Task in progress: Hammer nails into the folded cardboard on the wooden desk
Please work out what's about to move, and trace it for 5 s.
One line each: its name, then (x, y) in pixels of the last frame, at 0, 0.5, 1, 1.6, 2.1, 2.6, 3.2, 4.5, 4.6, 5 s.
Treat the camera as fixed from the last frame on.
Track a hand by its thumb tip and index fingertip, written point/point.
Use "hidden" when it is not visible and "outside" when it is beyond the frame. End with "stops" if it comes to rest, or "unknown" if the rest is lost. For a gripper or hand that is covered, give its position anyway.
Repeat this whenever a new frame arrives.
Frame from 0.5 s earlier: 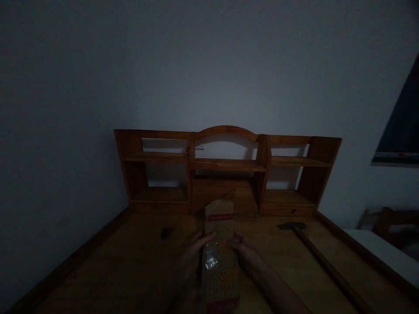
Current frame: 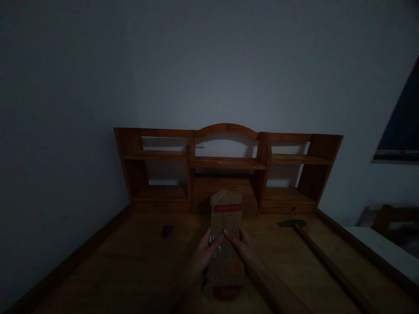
folded cardboard with red stripes: (226, 244) (227, 243) (229, 246) (231, 240) (229, 245) (222, 232) (216, 226) stops
left hand: (221, 234)/(220, 224) (222, 234)/(221, 224) (226, 236)/(225, 228) (230, 253)/(231, 244) (230, 256)/(231, 244) (225, 245)/(225, 235) (221, 238)/(221, 231) (206, 226)/(217, 228) stops
right hand: (229, 231)/(228, 223) (230, 231)/(228, 225) (237, 228)/(231, 227) (238, 226)/(231, 226) (232, 232)/(228, 231) (232, 232)/(225, 233) (228, 239)/(224, 237) (231, 235)/(224, 237) stops

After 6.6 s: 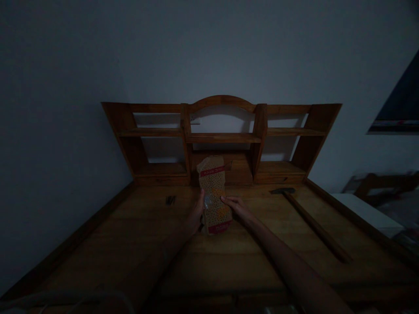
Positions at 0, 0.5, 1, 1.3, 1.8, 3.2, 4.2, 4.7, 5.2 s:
folded cardboard with red stripes: (214, 196) (216, 199) (222, 206) (222, 207) (223, 208) (226, 216) (216, 200) (211, 199) (218, 203)
left hand: (204, 191)/(215, 193) (216, 200)/(218, 198) (222, 208)/(224, 205) (222, 208)/(224, 205) (219, 201)/(224, 204) (220, 206)/(224, 208) (215, 200)/(220, 201) (210, 203)/(213, 201) (219, 202)/(216, 195)
right hand: (225, 199)/(220, 201) (226, 198)/(220, 201) (226, 197)/(220, 195) (226, 198)/(221, 197) (226, 197)/(221, 198) (227, 194)/(221, 198) (243, 185)/(233, 187) (243, 186)/(235, 186) (229, 194)/(230, 200)

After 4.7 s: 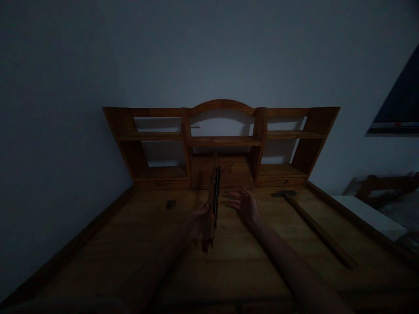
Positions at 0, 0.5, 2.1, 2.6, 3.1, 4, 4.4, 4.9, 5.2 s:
folded cardboard with red stripes: (211, 203) (219, 207) (235, 226) (231, 222) (184, 220) (172, 228) stops
hammer with wooden handle: (312, 223) (312, 223) (312, 223) (312, 223) (312, 223) (232, 211) (176, 219) (174, 225) (174, 224)
left hand: (210, 207)/(214, 205) (220, 206)/(217, 199) (213, 203)/(216, 211) (250, 229)/(248, 217) (199, 227)/(203, 214) (142, 273)/(151, 252) (142, 273)/(154, 255) stops
right hand: (244, 190)/(236, 190) (230, 198)/(231, 204) unknown

